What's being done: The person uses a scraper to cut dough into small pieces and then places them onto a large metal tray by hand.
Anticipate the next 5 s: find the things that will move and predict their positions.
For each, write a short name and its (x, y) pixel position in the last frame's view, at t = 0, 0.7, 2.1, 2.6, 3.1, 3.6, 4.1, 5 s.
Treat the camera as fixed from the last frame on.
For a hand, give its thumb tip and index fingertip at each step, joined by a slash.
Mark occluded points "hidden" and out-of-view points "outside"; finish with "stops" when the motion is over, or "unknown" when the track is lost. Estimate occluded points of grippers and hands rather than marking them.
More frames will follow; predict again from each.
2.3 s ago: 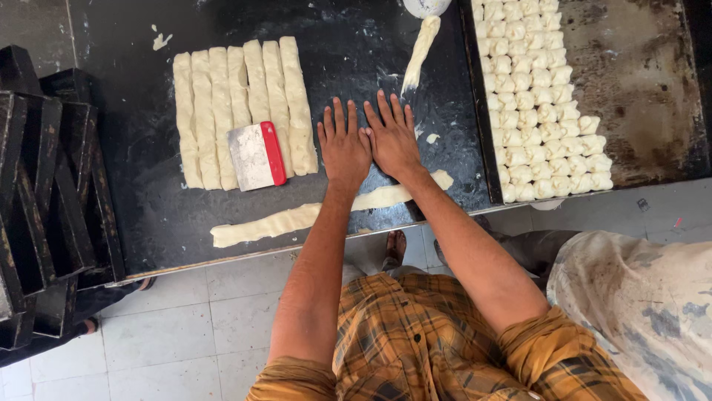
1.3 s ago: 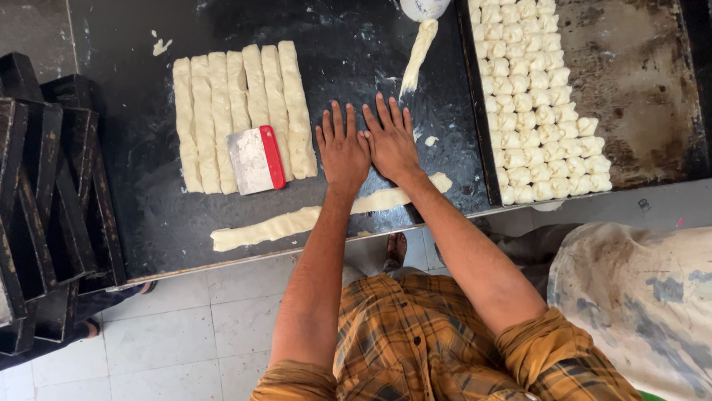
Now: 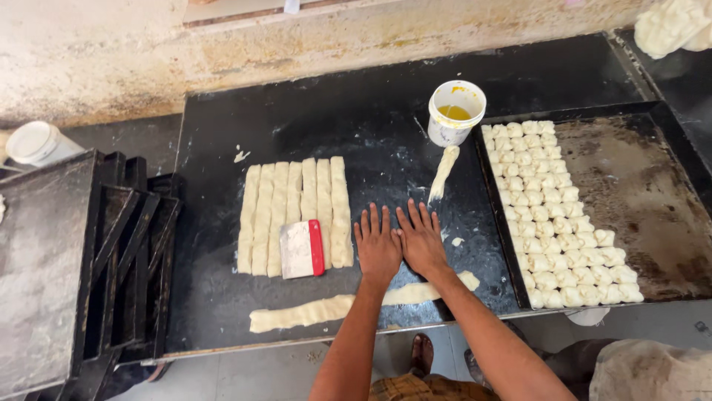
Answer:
long dough strip: (362, 302) (362, 302) (362, 302) (362, 302) (362, 302) (362, 302) (355, 303) (392, 293)
left hand: (395, 233)/(384, 211) (398, 238)/(388, 215) (403, 230)/(395, 209) (408, 218)/(400, 199) (408, 216)/(401, 196) (386, 270)/(383, 255) (324, 307)/(319, 282) (296, 300)/(290, 284)
right hand: (399, 233)/(399, 212) (402, 236)/(403, 216) (408, 229)/(410, 210) (409, 220)/(411, 200) (411, 218)/(413, 199) (424, 289)/(439, 253) (366, 332)/(387, 283) (291, 352)/(309, 290)

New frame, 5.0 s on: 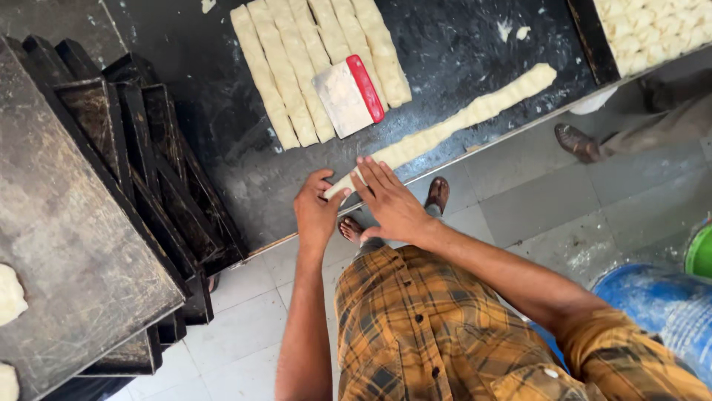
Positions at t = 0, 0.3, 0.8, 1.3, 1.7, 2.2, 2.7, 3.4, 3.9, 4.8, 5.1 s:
red-handled metal dough scraper: (349, 97) (358, 101) (379, 96) (555, 82) (523, 89) (475, 94) (441, 107) (379, 120) (354, 157) (372, 103) (447, 52)
long dough strip: (436, 134) (447, 140) (454, 151) (422, 155) (420, 161) (421, 155) (415, 150) (410, 137) (408, 148) hidden hidden
small dough piece: hidden hidden hidden hidden hidden hidden hidden hidden hidden (323, 199) (348, 184)
left hand: (346, 191)/(330, 175) (348, 193)/(335, 182) (350, 191)/(336, 186) (323, 193)/(314, 195) (329, 192)/(319, 192) (328, 191)/(316, 188) (326, 190)/(315, 185) (320, 191)/(310, 184) (319, 196)/(310, 185) (324, 196)/(320, 183) (347, 182)/(348, 169)
right hand: (365, 243)/(357, 177) (365, 116)/(388, 82) (376, 110)/(387, 98) (542, 91)/(563, 69) (514, 98)/(532, 77) (477, 103)/(492, 85) (446, 113)/(461, 92) (395, 135)/(406, 118) (369, 158)/(380, 142) (386, 106)/(396, 89) (445, 58)/(457, 49)

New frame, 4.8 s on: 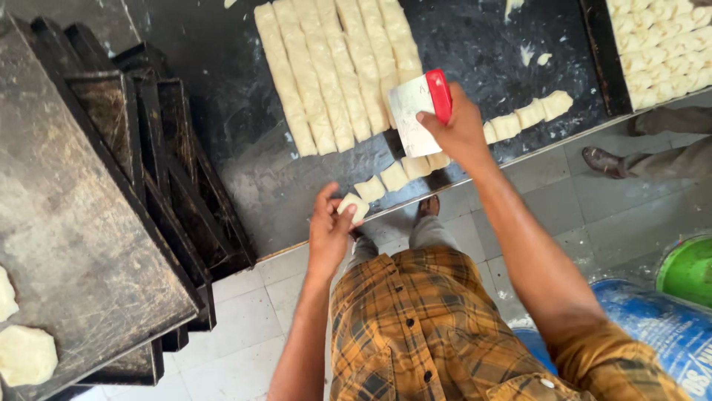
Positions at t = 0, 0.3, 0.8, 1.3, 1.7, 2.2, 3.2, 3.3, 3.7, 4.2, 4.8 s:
red-handled metal dough scraper: (421, 113) (493, 66) (484, 89) stops
small dough piece: (353, 208) (371, 197) (417, 144) (424, 115) (409, 141) (411, 154) (551, 142) (582, 123) (651, 41) (656, 15) (656, 15)
small dough piece: (557, 104) (557, 104) (557, 104) (557, 104) (557, 104) (557, 104) hidden hidden hidden (510, 146) (433, 151)
left hand: (352, 205)/(346, 191) (375, 191)/(374, 178) (433, 137)/(418, 119) (430, 122)/(433, 99) (422, 144)/(419, 117) (419, 156)/(432, 137) (579, 142)/(585, 119) (641, 121)/(634, 93) (612, 104)/(575, 77) (485, 142)/(482, 132) (442, 157)/(426, 132)
right hand: (422, 116)/(434, 100) (479, 72)/(492, 65) (483, 15)/(480, 10) (460, 114)/(449, 107) (431, 140)/(423, 133) (428, 149)/(423, 111) (611, 131)/(581, 89) (627, 129)/(619, 91) (681, 29)/(686, 14) (524, 141)/(524, 125) (445, 141)/(437, 134)

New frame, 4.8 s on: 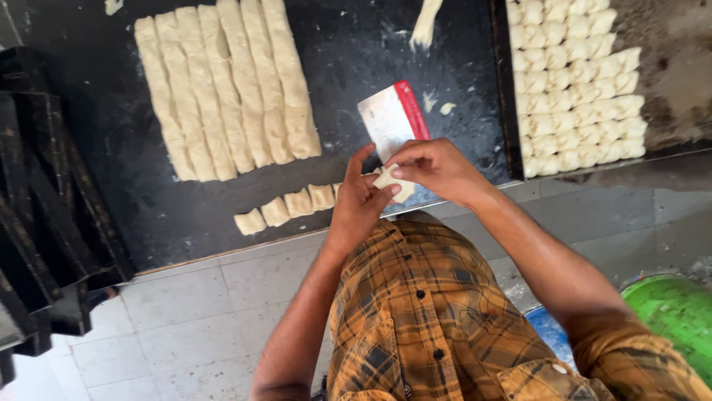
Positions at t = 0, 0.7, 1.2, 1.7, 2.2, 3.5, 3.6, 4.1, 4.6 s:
small dough piece: (388, 178) (340, 185) (429, 167) (593, 122) (614, 48) stops
small dough piece: (464, 168) (464, 168) (464, 168) (464, 168) (464, 168) (361, 165) (361, 179) (395, 161) (548, 159)
left hand: (392, 187)/(380, 160) (349, 191)/(351, 169) (411, 173)/(424, 158) (589, 135)/(560, 92) (481, 155)/(468, 133) (358, 180)/(371, 163) (362, 191)/(372, 167) (391, 170)/(398, 156) (493, 170)/(501, 154)
right hand: (396, 172)/(389, 163) (363, 182)/(354, 169) (417, 193)/(425, 182) (585, 133)/(581, 112) (685, 48)/outside (372, 185)/(364, 175) (373, 177)/(373, 141) (387, 184)/(389, 169) (516, 158)/(506, 110)

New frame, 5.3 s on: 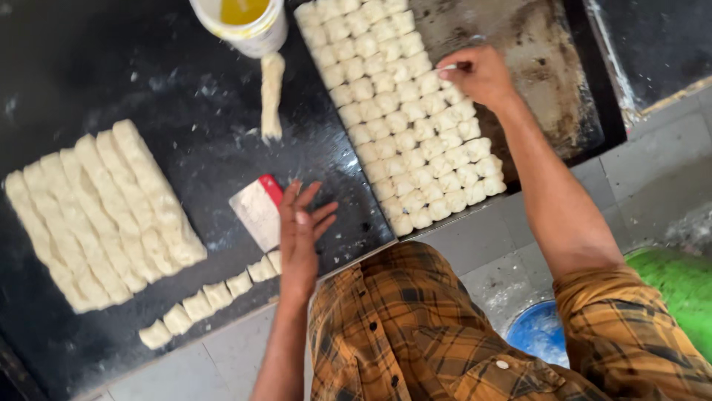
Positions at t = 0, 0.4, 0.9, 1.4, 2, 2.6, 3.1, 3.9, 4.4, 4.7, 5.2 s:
small dough piece: (447, 72) (430, 52) stops
small dough piece: (296, 249) (296, 249) (300, 238) (273, 228) (267, 216) (279, 230) (259, 230) (322, 204) (440, 34) hidden hidden
left hand: (299, 211)/(295, 182) (171, 277)/(171, 258) (260, 257)/(265, 241) (239, 242)/(244, 227) (253, 232)/(242, 207) (265, 234)/(277, 221) (265, 241)/(262, 219) (320, 200)/(304, 159) (319, 206)/(319, 186) (201, 255)/(201, 240) (257, 257)/(249, 243)
right hand: (440, 70)/(441, 60) (315, 204)/(310, 206) (276, 258)/(273, 247) (294, 120)/(283, 116) (277, 178)/(261, 167) (276, 250)/(263, 241) (272, 228)/(267, 221) (341, 203)/(330, 184) (443, 30)/(445, 26) (407, 42)/(404, 37) (275, 257)/(273, 243)

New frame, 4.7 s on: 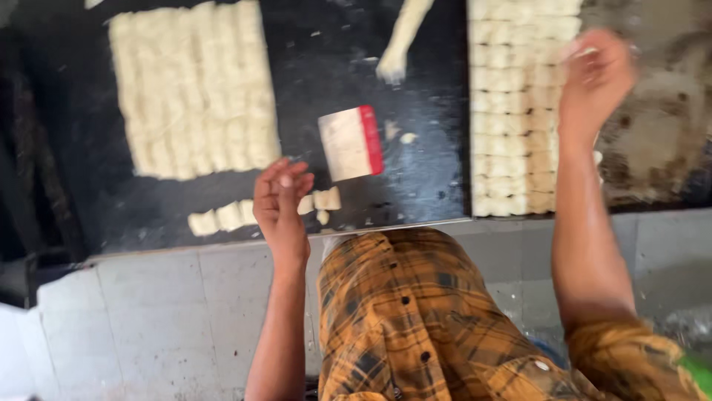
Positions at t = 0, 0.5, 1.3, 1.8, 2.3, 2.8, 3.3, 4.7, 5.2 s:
small dough piece: (327, 199) (338, 209) (346, 192) (359, 176) (364, 207) (343, 190) (334, 187) (626, 35) hidden
left hand: (285, 181)/(286, 167) (322, 206)/(318, 189) (344, 188)/(342, 175) (357, 177)/(359, 161) (361, 208)/(356, 164) (337, 196)/(353, 184) (339, 196)/(344, 176) (426, 168)/(435, 157) (234, 204)/(234, 190)
right hand: (570, 56)/(573, 50) (339, 213)/(342, 198) (420, 80)/(419, 67) (393, 179)/(387, 148) (383, 193)/(374, 175) (343, 210)/(338, 204) (347, 193)/(341, 186) (613, 42)/(624, 30) (322, 212)/(323, 198)

